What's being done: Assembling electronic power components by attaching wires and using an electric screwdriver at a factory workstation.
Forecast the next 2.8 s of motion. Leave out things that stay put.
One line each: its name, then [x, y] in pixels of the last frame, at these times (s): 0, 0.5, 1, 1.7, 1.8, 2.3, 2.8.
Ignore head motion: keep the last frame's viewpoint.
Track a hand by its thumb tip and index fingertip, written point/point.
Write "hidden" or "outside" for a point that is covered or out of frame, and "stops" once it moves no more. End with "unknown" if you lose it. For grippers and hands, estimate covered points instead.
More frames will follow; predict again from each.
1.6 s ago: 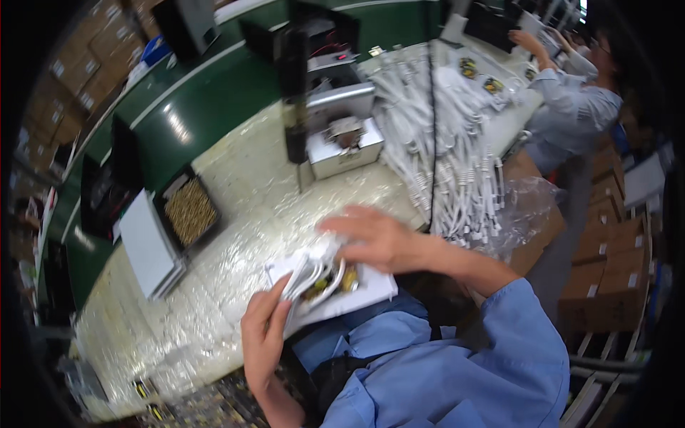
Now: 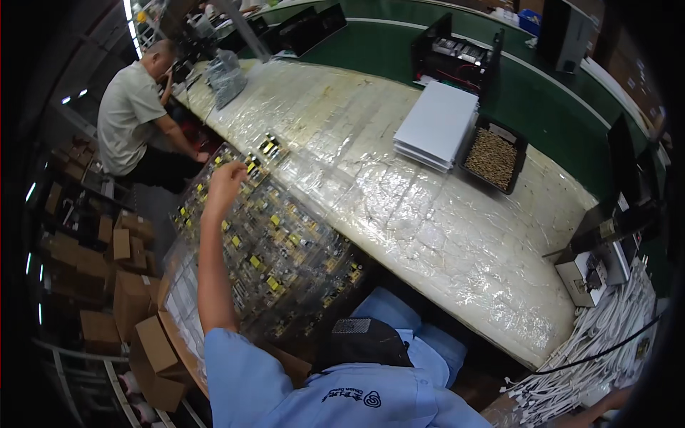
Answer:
white rectangular mounting plate: [437, 121] [439, 119] [428, 118] [485, 274] [482, 274] [490, 261] [512, 255]
small green circuit board with yellow components: [253, 168] [253, 168] [253, 168] [253, 168] [253, 168] [257, 162] [275, 145]
left hand: [245, 172]/[243, 169] [469, 147]/[439, 105] [406, 114]/[453, 111] [323, 225]/[326, 215] [275, 183]/[272, 179] [261, 167]/[262, 158] [297, 126]/[301, 118]

